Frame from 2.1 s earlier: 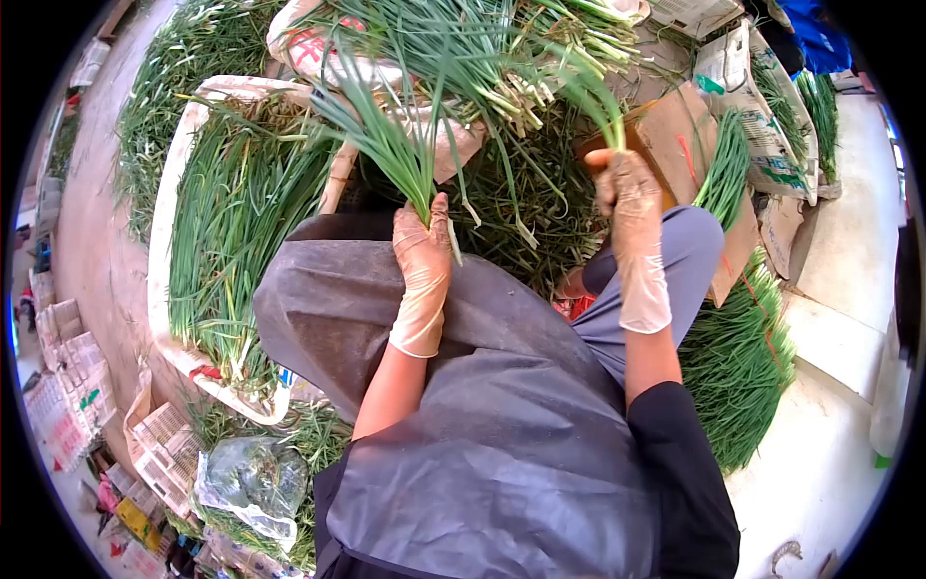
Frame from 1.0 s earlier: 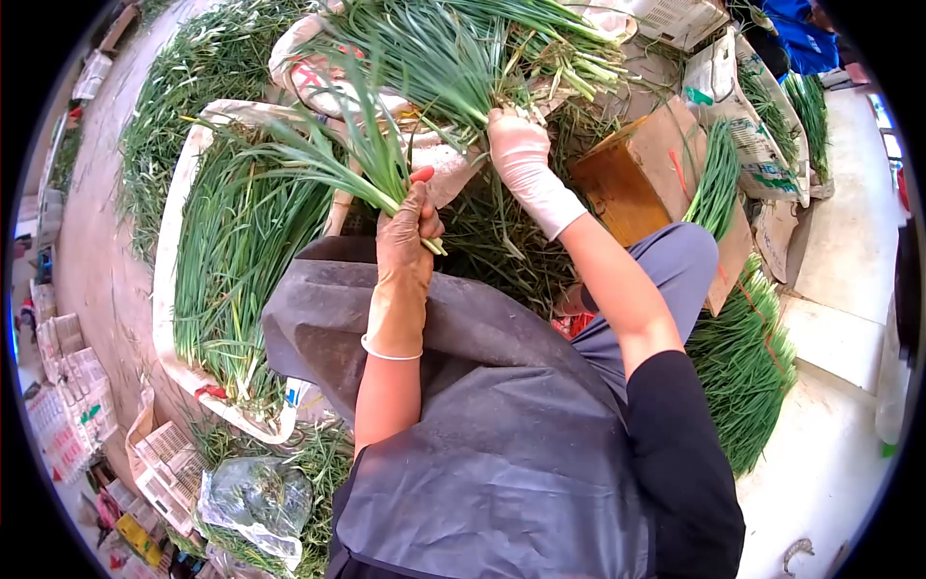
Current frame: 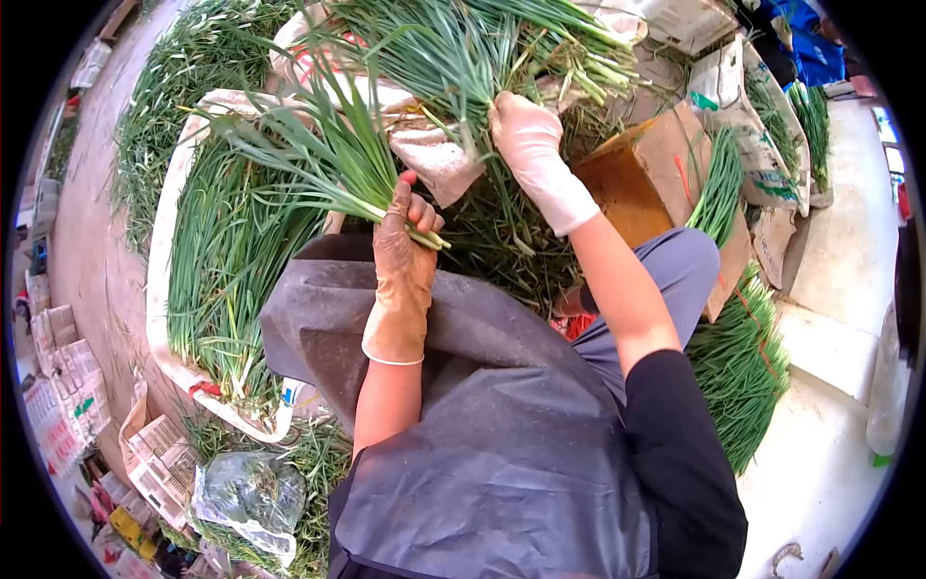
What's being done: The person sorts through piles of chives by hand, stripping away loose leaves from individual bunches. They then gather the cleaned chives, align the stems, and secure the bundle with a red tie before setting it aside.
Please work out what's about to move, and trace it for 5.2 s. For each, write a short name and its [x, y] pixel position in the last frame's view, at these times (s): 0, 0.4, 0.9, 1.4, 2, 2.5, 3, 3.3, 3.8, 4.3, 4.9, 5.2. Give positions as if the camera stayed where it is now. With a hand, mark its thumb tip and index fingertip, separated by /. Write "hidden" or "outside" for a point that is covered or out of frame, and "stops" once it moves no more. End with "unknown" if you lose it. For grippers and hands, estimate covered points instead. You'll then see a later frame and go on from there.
bunch of green chives: [352, 171] [398, 189] [391, 177] [443, 182] [446, 187] [426, 187] [403, 190] [433, 183] [430, 188] [338, 172] [390, 186] [397, 188]
left hand: [402, 183]/[413, 176] [456, 205]/[454, 202] [452, 205]/[440, 204] [483, 216]/[480, 224] [488, 225]/[489, 227] [470, 227]/[466, 222] [438, 213]/[449, 216] [459, 213]/[479, 221] [474, 217]/[478, 215] [407, 194]/[420, 186] [446, 204]/[449, 199] [453, 208]/[448, 206]
right hand: [491, 112]/[505, 108] [482, 239]/[489, 231] [554, 202]/[542, 217] [516, 233]/[515, 250] [498, 219]/[497, 228] [505, 164]/[506, 166] [665, 79]/[655, 76] [469, 218]/[470, 213] [499, 210]/[500, 222] [506, 111]/[527, 101] [498, 253]/[498, 231] [499, 211]/[489, 215]

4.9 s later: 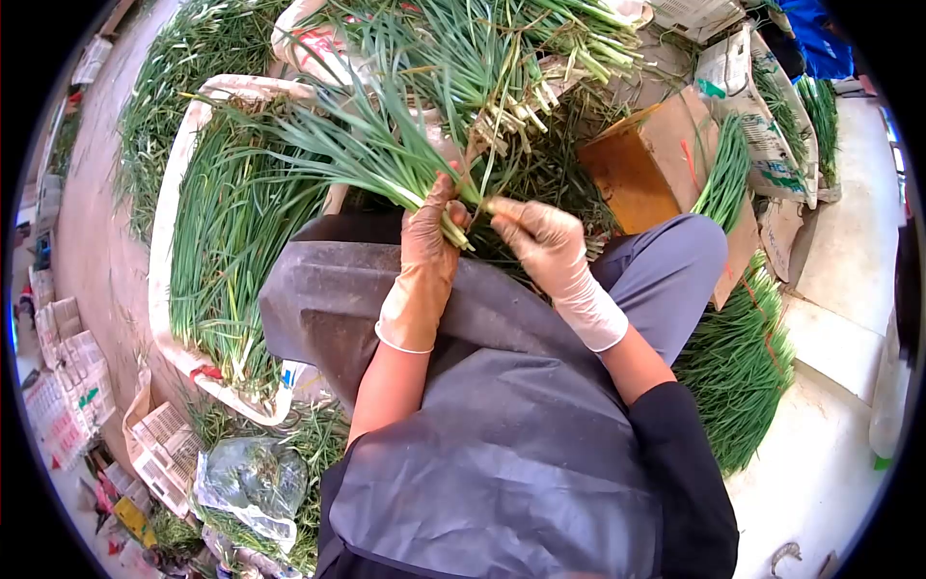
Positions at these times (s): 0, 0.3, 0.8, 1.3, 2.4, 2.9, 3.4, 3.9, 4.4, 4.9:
bunch of green chives: [388, 162] [395, 164] [386, 160] [371, 166] [403, 166] [396, 161] [357, 152] [415, 151] [413, 152] [386, 155]
left hand: [445, 180]/[448, 175] [452, 185]/[448, 183] [445, 178]/[446, 170] [436, 178]/[437, 167] [455, 193]/[454, 192] [444, 178]/[456, 180] [418, 170]/[426, 160] [460, 179]/[460, 187] [458, 175]/[460, 182] [440, 174]/[442, 181]
right hand: [498, 229]/[498, 207] [499, 186]/[489, 191] [477, 200]/[474, 196] [530, 200]/[530, 188] [465, 179]/[463, 189] [492, 106]/[502, 104] [522, 178]/[522, 158] [477, 194]/[477, 182] [476, 183]/[483, 177] [499, 181]/[496, 193]

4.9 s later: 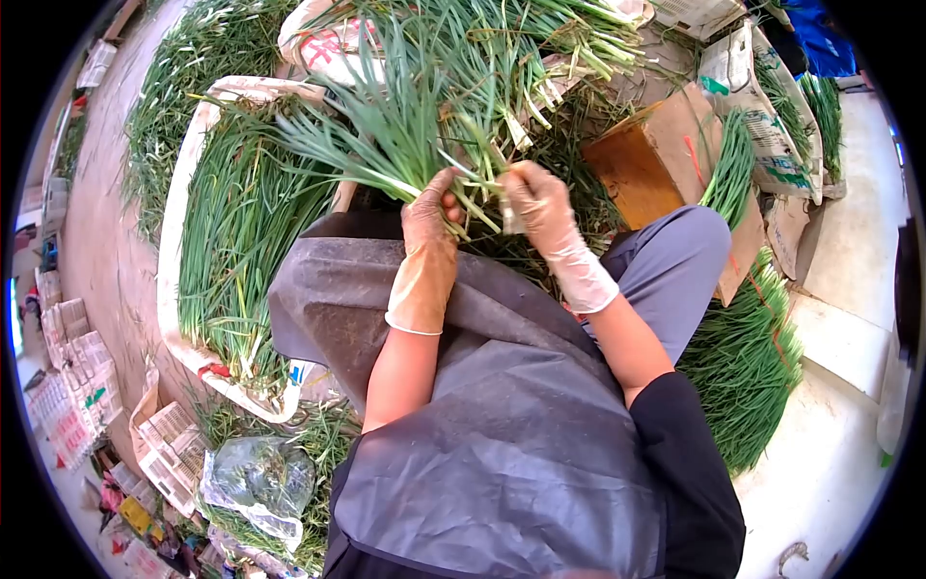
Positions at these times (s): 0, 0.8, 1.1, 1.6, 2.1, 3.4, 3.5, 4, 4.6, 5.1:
bunch of green chives: [394, 152] [415, 154] [328, 154] [412, 162] [358, 162] [382, 163] [381, 164] [321, 171] [392, 170] [400, 159]
left hand: [446, 171]/[449, 177] [471, 198]/[465, 180] [409, 178]/[390, 144] [475, 187]/[472, 180] [413, 174]/[419, 168] [446, 182]/[436, 169] [446, 186]/[434, 173] [387, 169]/[377, 159] [444, 183]/[446, 185] [437, 187]/[461, 182]
right hand: [505, 176]/[502, 188] [506, 164]/[506, 171] [506, 211]/[524, 210] [498, 215]/[495, 213] [478, 179]/[479, 188] [476, 207]/[473, 208] [475, 204]/[494, 216] [568, 243]/[580, 230] [460, 215]/[479, 218] [484, 132]/[503, 123]

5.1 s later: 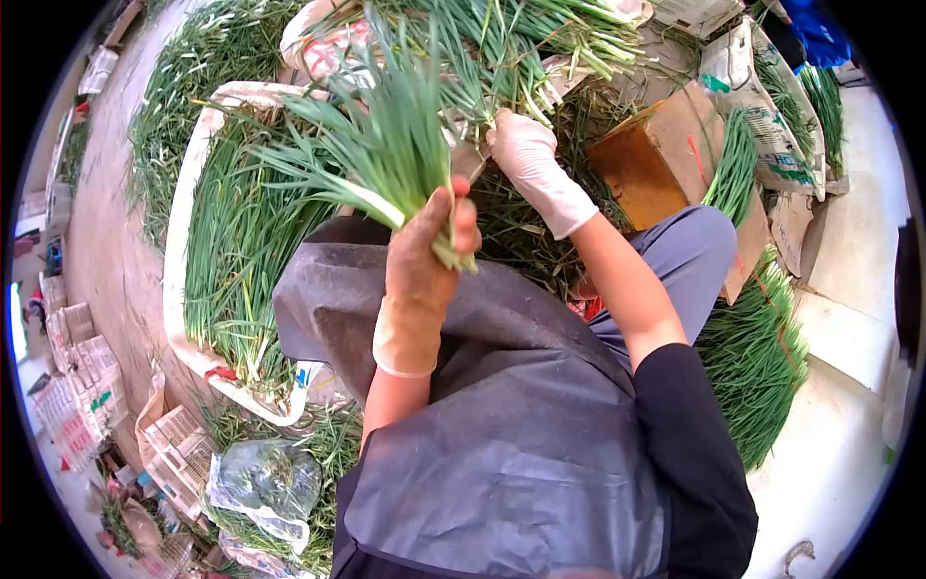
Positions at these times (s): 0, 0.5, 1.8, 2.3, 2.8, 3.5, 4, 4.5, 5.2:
bunch of green chives: [402, 162] [453, 187] [437, 199] [426, 195] [435, 188] [348, 75] [409, 165] [402, 164] [403, 150]
left hand: [440, 189]/[464, 184] [507, 223]/[510, 225] [491, 254]/[489, 233] [484, 245]/[470, 228] [493, 246]/[486, 234] [395, 123]/[422, 93] [487, 200]/[480, 193] [478, 204]/[475, 192] [460, 201]/[477, 172]
right hand: [486, 134]/[505, 125] [528, 224]/[518, 242] [670, 182]/[652, 205] [492, 243]/[499, 236] [493, 230]/[501, 230] [519, 247]/[534, 245] [540, 168]/[544, 171] [445, 208]/[457, 203] [535, 102]/[544, 103]

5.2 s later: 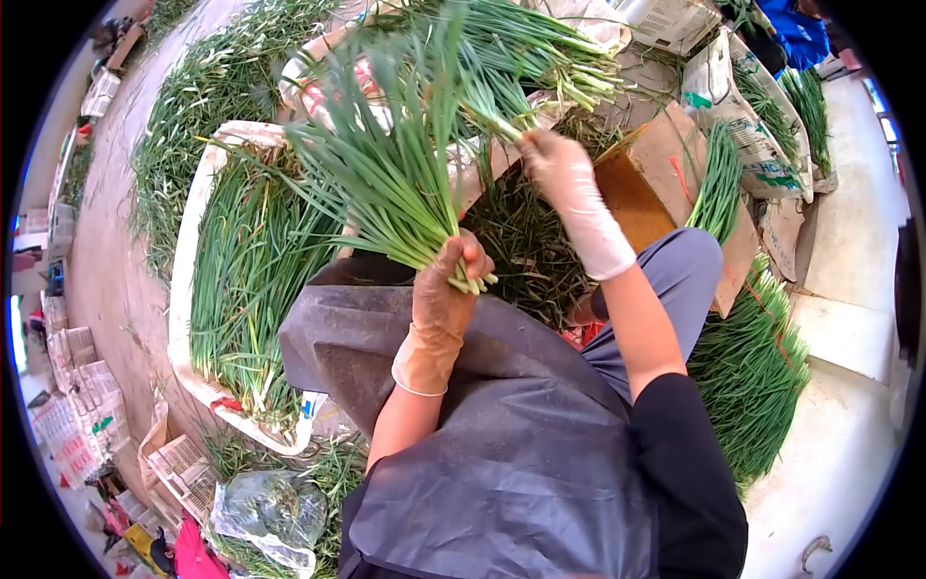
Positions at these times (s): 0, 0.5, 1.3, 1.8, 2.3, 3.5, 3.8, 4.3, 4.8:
bunch of green chives: [398, 195] [423, 215] [434, 187] [428, 200] [424, 190] [375, 188] [396, 200] [425, 210] [417, 205]
left hand: [451, 241]/[466, 212] [475, 245]/[481, 244] [490, 248]/[495, 247] [483, 238]/[482, 230] [482, 236]/[465, 234] [445, 216]/[444, 202] [451, 224]/[451, 217] [488, 246]/[482, 235] [473, 239]/[472, 230]
right hand: [519, 140]/[528, 140] [496, 269]/[503, 259] [493, 233]/[492, 236] [487, 241]/[490, 238] [597, 173]/[579, 172] [524, 163]/[534, 175] [530, 192]/[530, 211] [489, 259]/[499, 251] [518, 264]/[519, 271]

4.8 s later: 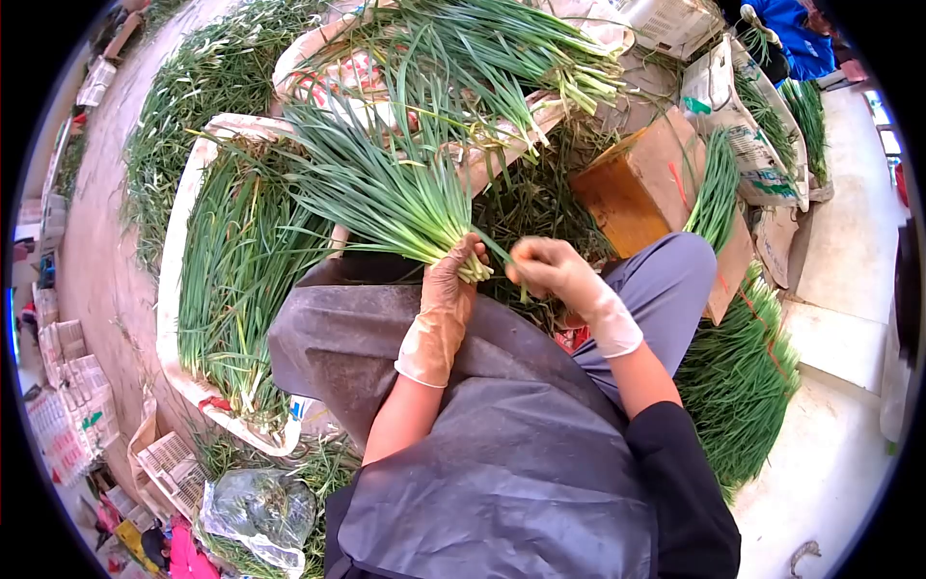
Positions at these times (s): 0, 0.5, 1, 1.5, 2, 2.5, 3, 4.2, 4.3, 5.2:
bunch of green chives: [412, 206] [400, 231] [388, 277] [60, 321] [611, 180] [563, 269] [653, 230] [576, 373] [553, 362] [530, 424]
left hand: [469, 243]/[468, 233] [448, 266]/[451, 259] [395, 378]/[391, 356] outside/[155, 538] [574, 326]/[555, 260] [626, 390]/[630, 274] [488, 377]/[532, 292] [419, 308]/[530, 273] [422, 304]/[525, 271] [442, 402]/[501, 414]
right hand: [515, 271]/[516, 277] [497, 219]/[488, 235] [477, 155]/[457, 150] [589, 189]/[580, 197] [559, 258]/[546, 224] [567, 404]/[516, 379] [786, 261]/[783, 232] [710, 319]/[677, 330] [670, 281]/[637, 294] [598, 362]/[583, 338]

